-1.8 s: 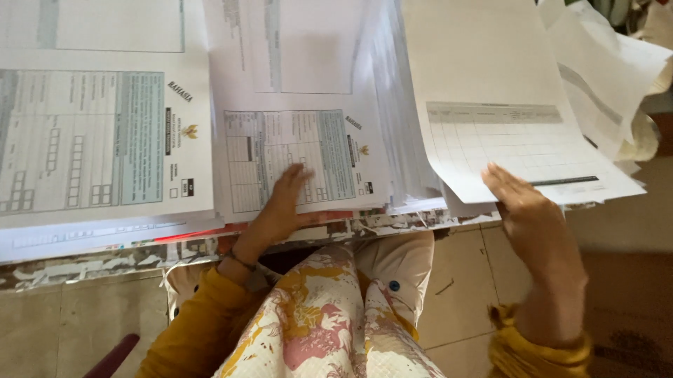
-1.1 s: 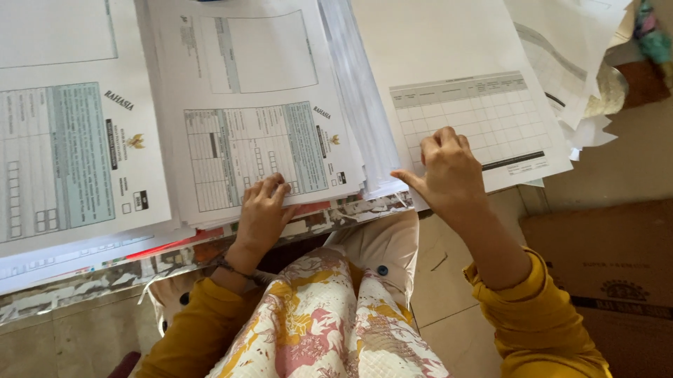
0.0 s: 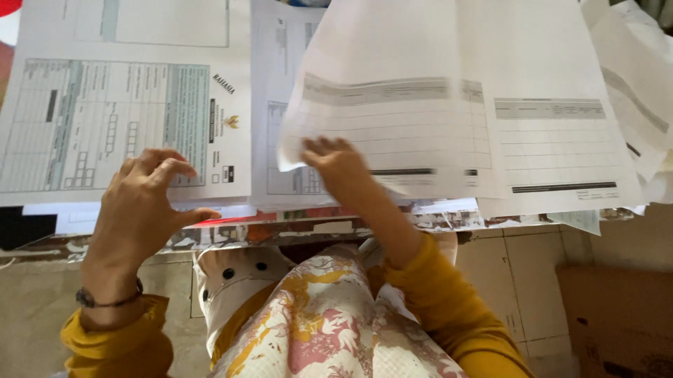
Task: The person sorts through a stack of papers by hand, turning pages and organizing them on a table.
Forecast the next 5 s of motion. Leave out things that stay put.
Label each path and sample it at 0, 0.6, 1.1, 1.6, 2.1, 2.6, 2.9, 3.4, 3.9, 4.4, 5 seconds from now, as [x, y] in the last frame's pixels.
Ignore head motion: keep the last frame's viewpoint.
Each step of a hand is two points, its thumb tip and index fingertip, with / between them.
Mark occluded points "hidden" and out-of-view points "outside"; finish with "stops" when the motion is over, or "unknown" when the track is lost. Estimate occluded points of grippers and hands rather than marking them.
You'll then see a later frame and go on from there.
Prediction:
sheet with gray table: [384, 79] [325, 99] [325, 99] hidden hidden hidden hidden hidden hidden hidden hidden
sheet with gray table: [473, 94] [443, 81] [504, 78] [613, 57] [331, 92] [333, 98] [329, 97] [337, 97] [340, 95] [338, 107] [344, 111]
blue printed form sheet: [131, 68] [145, 68] [135, 68] [320, 85] hidden hidden hidden hidden hidden hidden hidden
left hand: [215, 218]/[190, 173] [186, 186]/[180, 171] [172, 175]/[188, 142] [353, 182]/[366, 152] [348, 200]/[344, 184] [274, 178]/[279, 190] [304, 194]/[295, 206] [295, 53]/[253, 31] [287, 54]/[267, 44] [325, 215]/[314, 179] [337, 220]/[328, 188]
right hand: [331, 165]/[303, 157] [430, 179]/[456, 135] [600, 107]/[625, 96] [643, 132]/[629, 124] [410, 157]/[421, 132] [385, 163]/[397, 138] [384, 162]/[404, 133] [365, 214]/[378, 181] [377, 207]/[382, 186] [394, 220]/[398, 209] [531, 206]/[556, 213]

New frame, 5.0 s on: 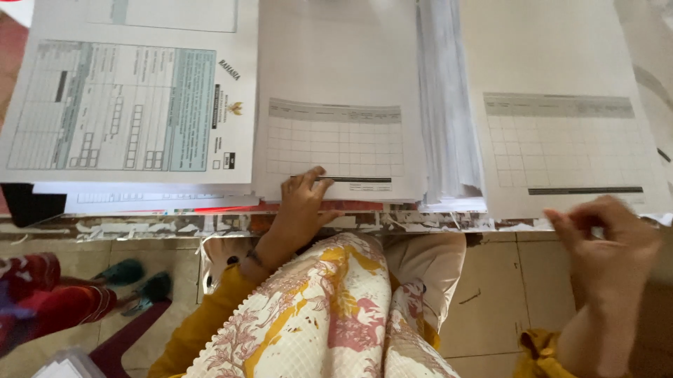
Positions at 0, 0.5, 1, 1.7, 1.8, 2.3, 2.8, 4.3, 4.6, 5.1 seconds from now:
blue printed form sheet: [135, 50] [135, 50] [135, 52] [139, 49] [199, 41] [344, 97] [303, 98] hidden hidden hidden
sheet with gray table: [555, 89] [555, 89] [555, 89] [554, 82] [556, 84] [555, 86] [449, 70] hidden hidden hidden
left hand: [339, 212]/[331, 180] [201, 200]/[176, 159] [186, 173]/[182, 161] [171, 150]/[198, 112] [219, 147]/[250, 107] [358, 183]/[376, 153] [268, 193]/[251, 158] [359, 197]/[380, 166] [369, 200]/[377, 170] [367, 197]/[380, 172]
right hand: [543, 207]/[570, 216] [540, 224]/[554, 190] [543, 227]/[552, 182] [553, 199]/[553, 199] [545, 195]/[547, 191] [536, 203]/[538, 178] [401, 152]/[380, 141] [531, 213]/[530, 178] [540, 170]/[549, 175] [550, 191]/[555, 188]

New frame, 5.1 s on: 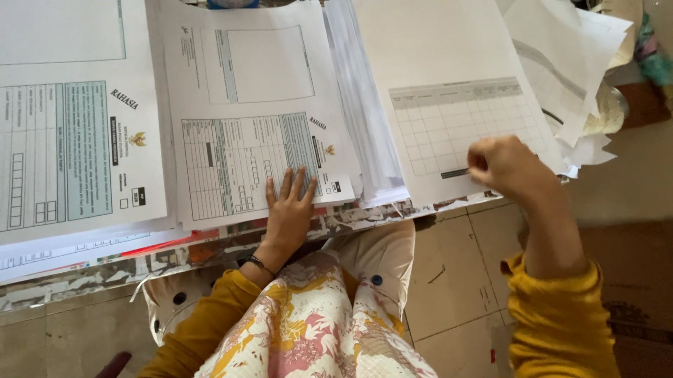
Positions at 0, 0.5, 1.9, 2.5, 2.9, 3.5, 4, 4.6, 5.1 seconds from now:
sheet with gray table: [450, 79] [448, 76] [441, 86] [439, 98] [449, 96] [448, 94] [449, 92] [449, 86] [356, 82]
left hand: [310, 205]/[316, 179] [311, 202]/[321, 174] [290, 213]/[277, 188] [271, 220]/[264, 191] [271, 218]/[265, 192] [268, 219]/[263, 194] [265, 218]/[262, 195] [264, 218]/[260, 195] [258, 239]/[257, 211]
right hand: [465, 171]/[469, 168] [444, 205]/[441, 183] [430, 187]/[422, 180] [441, 232]/[444, 200] [397, 180]/[422, 181] [444, 180]/[443, 187] [433, 207]/[430, 198] [444, 198]/[442, 187] [335, 174]/[311, 164]

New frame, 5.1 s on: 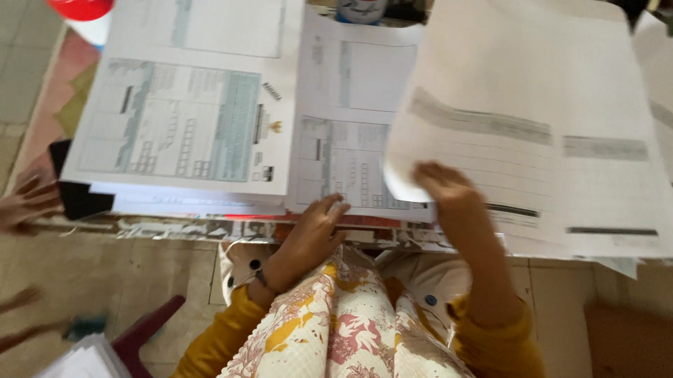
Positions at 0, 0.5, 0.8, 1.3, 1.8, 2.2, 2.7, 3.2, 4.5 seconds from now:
sheet with gray table: [484, 110] [370, 119] [365, 119] [365, 119] hidden hidden hidden hidden hidden
blue printed form sheet: [189, 68] [194, 67] [196, 68] [307, 84] [370, 119] [334, 116] hidden hidden hidden
sheet with gray table: [599, 131] [599, 131] [599, 131] [599, 131] [585, 133] [452, 104] [368, 116] [383, 123] hidden
blue printed form sheet: hidden hidden hidden [187, 74] [187, 74] [187, 74] [165, 64] [258, 77] [303, 163]
sheet with gray table: hidden hidden hidden hidden hidden [583, 125] [583, 125] [583, 125] [395, 105]
left hand: [345, 232]/[349, 207] [238, 197]/[222, 173] [223, 180]/[220, 165] [318, 184]/[355, 151] [377, 204]/[397, 181] [334, 206]/[327, 181] [246, 180]/[241, 172] [276, 172]/[302, 138] [303, 222]/[294, 190]
right hand: [435, 191]/[414, 176] [334, 192]/[322, 173] [365, 211]/[364, 190] [540, 263]/[549, 225] [559, 249]/[553, 217] [417, 189]/[403, 177] [340, 200]/[326, 179] [511, 235]/[532, 193] [355, 193]/[338, 178]

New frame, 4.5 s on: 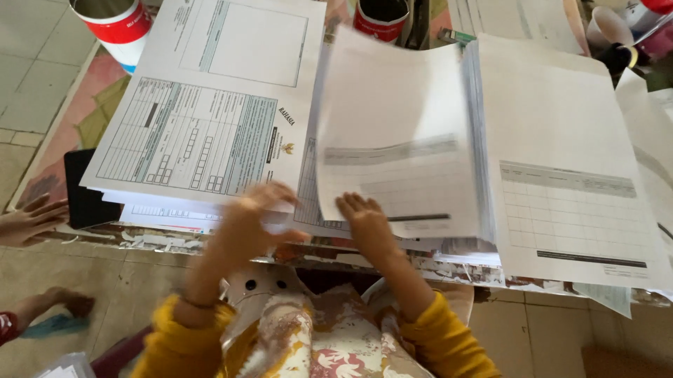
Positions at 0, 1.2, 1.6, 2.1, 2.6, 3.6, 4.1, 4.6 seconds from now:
sheet with gray table: [394, 136] [393, 153] hidden hidden hidden hidden hidden hidden
blue printed form sheet: [216, 89] [306, 104] [400, 150] [386, 153] [381, 149] [369, 143] [374, 148] [348, 140]
sheet with gray table: [559, 160] [559, 160] [562, 167] [560, 163] [563, 161] [558, 158] [557, 163] [475, 150]
left hand: [304, 240]/[297, 209] [266, 186]/[297, 160] [376, 236]/[407, 206] [426, 242]/[440, 209] [439, 247]/[447, 218] [423, 237]/[430, 231] [348, 250]/[356, 217] [367, 245]/[362, 219]
right hand: [353, 217]/[337, 201] [535, 284]/[542, 247] [547, 269]/[542, 264] [545, 268]/[549, 274] [545, 272]/[544, 255] [541, 270]/[541, 263] [561, 261]/[547, 230] [410, 207]/[394, 196]

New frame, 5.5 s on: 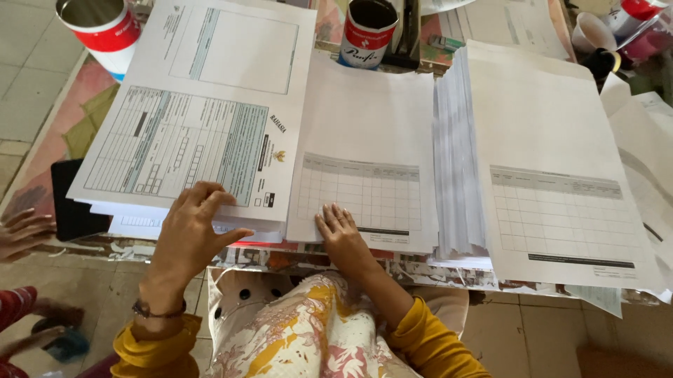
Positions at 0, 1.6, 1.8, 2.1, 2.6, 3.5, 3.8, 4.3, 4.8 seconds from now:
blue printed form sheet: [205, 97] [199, 97] [202, 98] [223, 98] [360, 145] [304, 214] hidden hidden hidden
sheet with gray table: [549, 160] [549, 160] [549, 160] [549, 160] [549, 160] [366, 132] [365, 154] [428, 185] hidden
blue printed form sheet: hidden hidden hidden hidden [208, 98] [197, 97] [201, 99] [334, 129] [365, 153]
left hand: [247, 234]/[235, 204] [230, 201]/[227, 195] [229, 206]/[233, 184] [242, 186]/[267, 162] [368, 240]/[399, 214] [248, 221]/[233, 197] [231, 205]/[233, 191] [347, 224]/[379, 194] [397, 262]/[392, 223]

